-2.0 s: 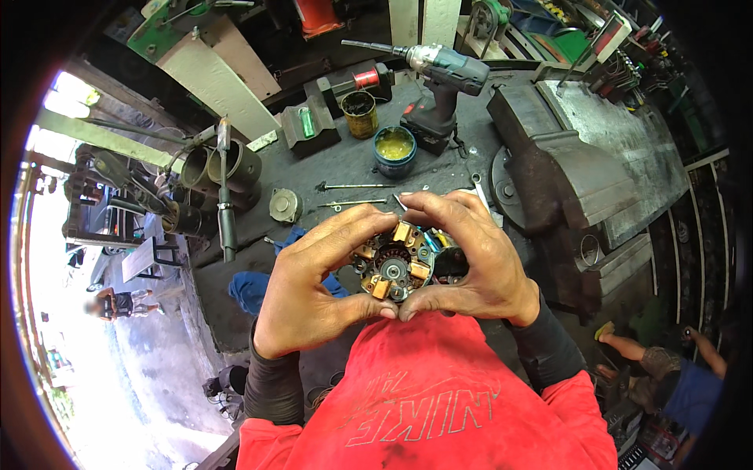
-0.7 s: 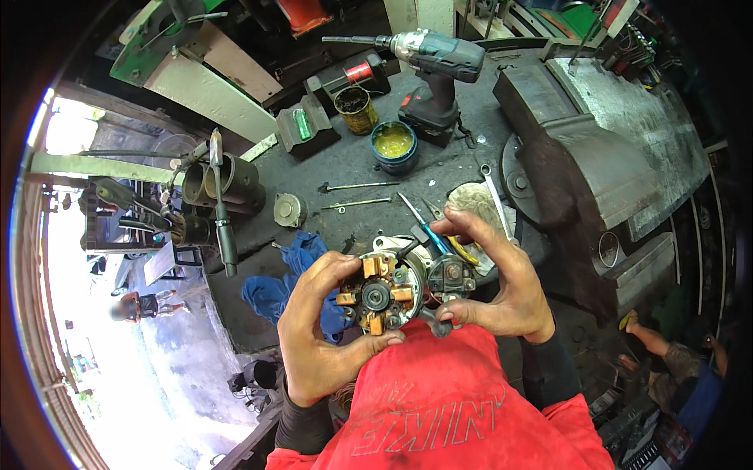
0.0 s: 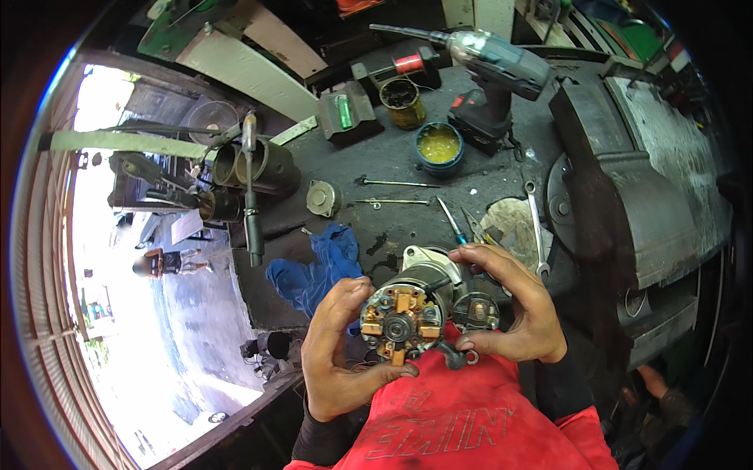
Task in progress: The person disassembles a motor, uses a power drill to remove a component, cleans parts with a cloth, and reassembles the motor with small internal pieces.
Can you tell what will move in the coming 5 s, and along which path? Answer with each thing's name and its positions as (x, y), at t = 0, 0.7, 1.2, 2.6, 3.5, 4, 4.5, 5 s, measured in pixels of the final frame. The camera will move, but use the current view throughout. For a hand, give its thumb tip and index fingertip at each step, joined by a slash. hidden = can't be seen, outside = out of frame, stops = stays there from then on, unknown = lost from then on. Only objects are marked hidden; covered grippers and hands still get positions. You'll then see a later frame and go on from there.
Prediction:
round brush holder plate with copper brushes: (400, 325) (417, 326) (415, 321) (383, 342) (433, 330) (442, 324) (428, 319) (419, 324)
left hand: (417, 375)/(361, 289) (401, 365)/(368, 304) (400, 358)/(371, 293) (353, 371)/(366, 278) (352, 294)/(366, 253) (399, 354)/(394, 341) (404, 355)/(387, 321) (399, 355)/(382, 293)
right hand: (456, 352)/(461, 249) (428, 362)/(408, 270) (438, 348)/(414, 267) (407, 398)/(458, 331) (419, 361)/(439, 294) (417, 360)/(447, 286) (407, 374)/(435, 281) (404, 374)/(430, 287)

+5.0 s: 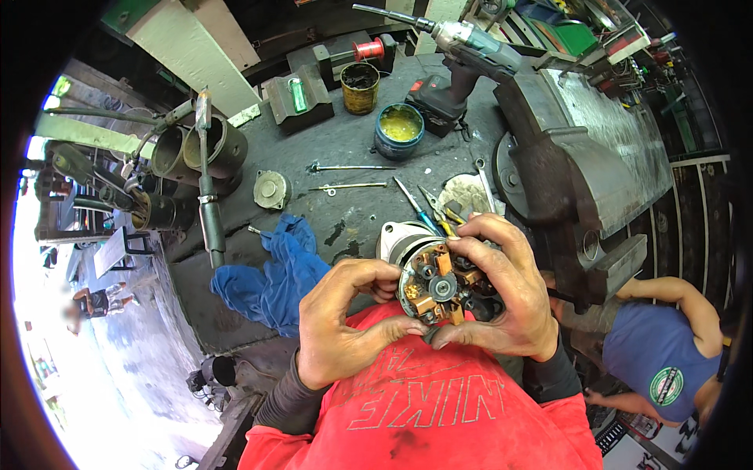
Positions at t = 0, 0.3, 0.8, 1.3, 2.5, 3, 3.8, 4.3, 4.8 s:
round brush holder plate with copper brushes: (442, 287) (438, 286) (438, 286) (432, 285) (438, 308) (422, 303) (419, 295) (412, 300) (399, 300)
left hand: (423, 328)/(394, 264) (417, 324)/(397, 268) (416, 330)/(401, 254) (411, 347)/(388, 298) (416, 314)/(411, 297) (411, 309)/(406, 286) (413, 324)/(401, 309) (391, 318)/(377, 313) (395, 321)/(379, 315)
right hand: (433, 346)/(454, 244) (433, 342)/(448, 243) (441, 343)/(449, 242) (442, 330)/(420, 244) (445, 348)/(442, 276) (440, 331)/(403, 280) (433, 320)/(391, 280) (418, 320)/(381, 279) (402, 315)/(376, 280)

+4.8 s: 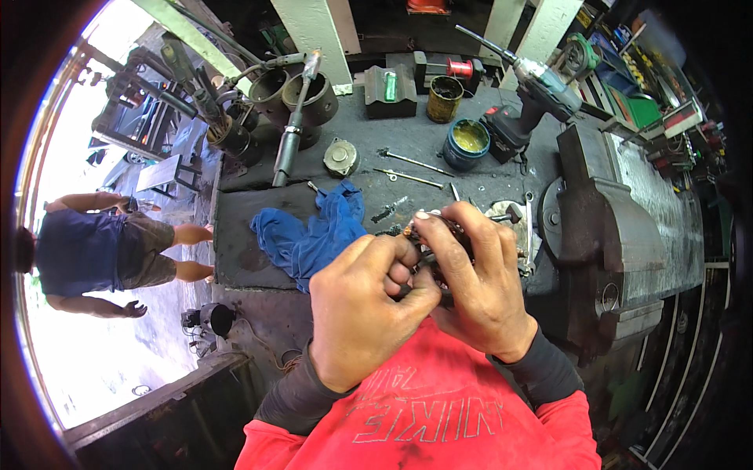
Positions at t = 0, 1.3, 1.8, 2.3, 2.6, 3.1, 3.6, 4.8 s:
round brush holder plate with copper brushes: (431, 251) (473, 260) (477, 257) (469, 261) (467, 262) (461, 247) (457, 242) (437, 245)
left hand: (420, 272)/(409, 259) (448, 270)/(455, 239) (454, 274)/(458, 243) (448, 277)/(452, 247) (445, 273)/(451, 245) (439, 252)/(450, 227) (441, 247)/(455, 226) (458, 303)/(432, 201)
right hand: (427, 273)/(420, 217) (491, 288)/(481, 262) (494, 290)/(494, 268) (487, 292)/(485, 270) (480, 295)/(478, 274) (472, 273)/(461, 252) (458, 280)/(460, 264) (461, 269)/(452, 233)

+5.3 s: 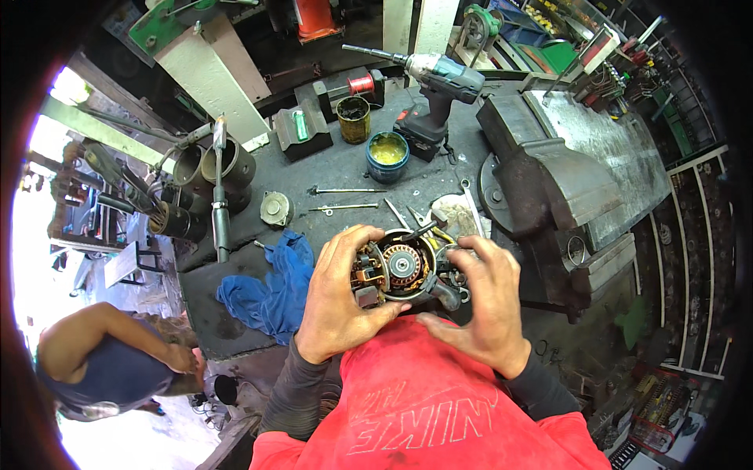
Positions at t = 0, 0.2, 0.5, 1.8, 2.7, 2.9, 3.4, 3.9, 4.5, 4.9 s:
round brush holder plate with copper brushes: (367, 273) (358, 272) (357, 272) (276, 311) (304, 301) (302, 305) (301, 307) (304, 308) (309, 304) (304, 300)
cylindrical metal motor housing: (402, 266) (401, 264) (400, 266) (292, 303) (297, 296) (295, 292) (298, 293) (296, 294) (304, 293) (304, 301)
left hand: (402, 306)/(375, 229) (403, 306)/(375, 228) (402, 304)/(373, 232) (309, 328)/(276, 289) (317, 316)/(287, 277) (312, 333)/(275, 286) (293, 327)/(283, 295) (293, 320)/(287, 293) (309, 310)/(306, 299) (307, 304)/(306, 294)
right hand: (428, 313)/(451, 245) (418, 305)/(433, 243) (413, 304)/(426, 243) (313, 324)/(301, 286) (310, 315)/(301, 279) (315, 312)/(303, 283) (312, 337)/(292, 281) (308, 332)/(287, 289) (310, 334)/(296, 284) (306, 328)/(295, 278)

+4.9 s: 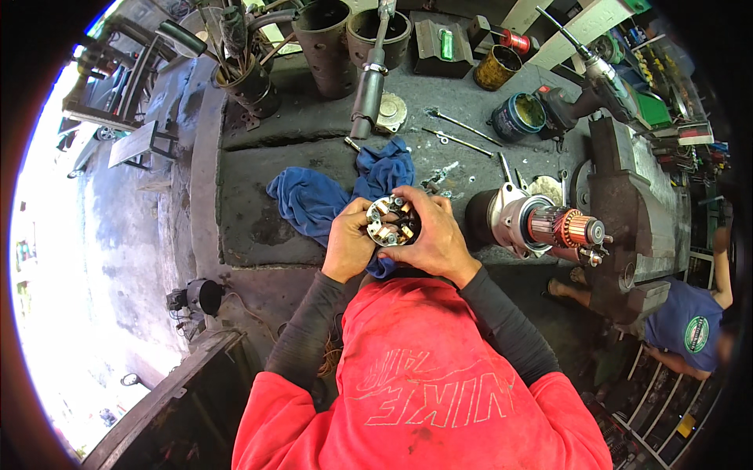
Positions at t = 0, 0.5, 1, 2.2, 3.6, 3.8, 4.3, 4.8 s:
left hand: (390, 228)/(393, 216) (387, 228)/(381, 215) (387, 230)/(383, 218) (381, 228)/(385, 213) (388, 231)/(384, 214) (382, 234)/(381, 215) (371, 232)/(386, 221) (380, 237)/(393, 225)
right hand: (386, 255)/(399, 193) (405, 229)/(414, 204) (405, 235)/(413, 221) (406, 233)/(398, 226) (405, 228)/(414, 212) (405, 227)/(410, 214) (407, 228)/(409, 216) (414, 222)/(408, 210)

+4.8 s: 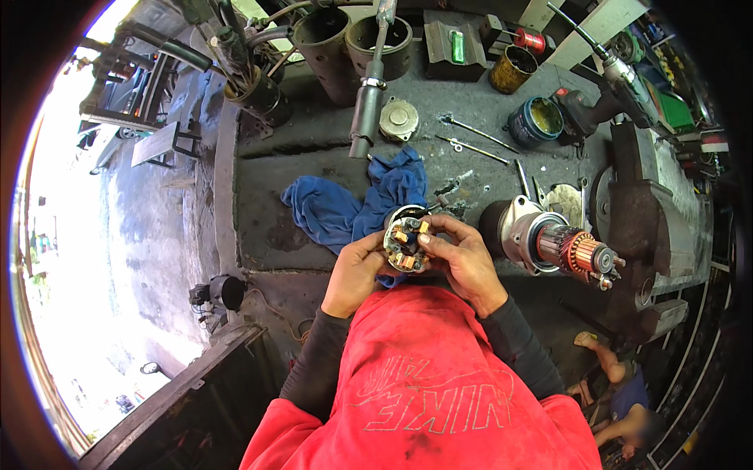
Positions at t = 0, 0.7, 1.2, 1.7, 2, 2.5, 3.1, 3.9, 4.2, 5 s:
round brush holder plate with copper brushes: (408, 244) (426, 238) (418, 233) (421, 232) (421, 229) (420, 229) (415, 230) (412, 234) (408, 230) (408, 229)
left hand: (389, 248)/(404, 236) (392, 248)/(398, 233) (391, 247)/(393, 236) (393, 249)/(397, 238) (394, 251)/(400, 240) (392, 249)/(401, 240) (404, 253)/(398, 242) (392, 257)/(395, 246) (397, 249)/(395, 235) (405, 244)/(407, 234)
right hand: (423, 235)/(418, 222) (436, 233)/(438, 222) (427, 230)/(433, 213) (428, 231)/(434, 215) (430, 229)/(433, 213) (432, 227)/(435, 210) (423, 232)/(429, 212) (416, 233)/(424, 215) (414, 229)/(421, 211) (413, 231)/(415, 211)

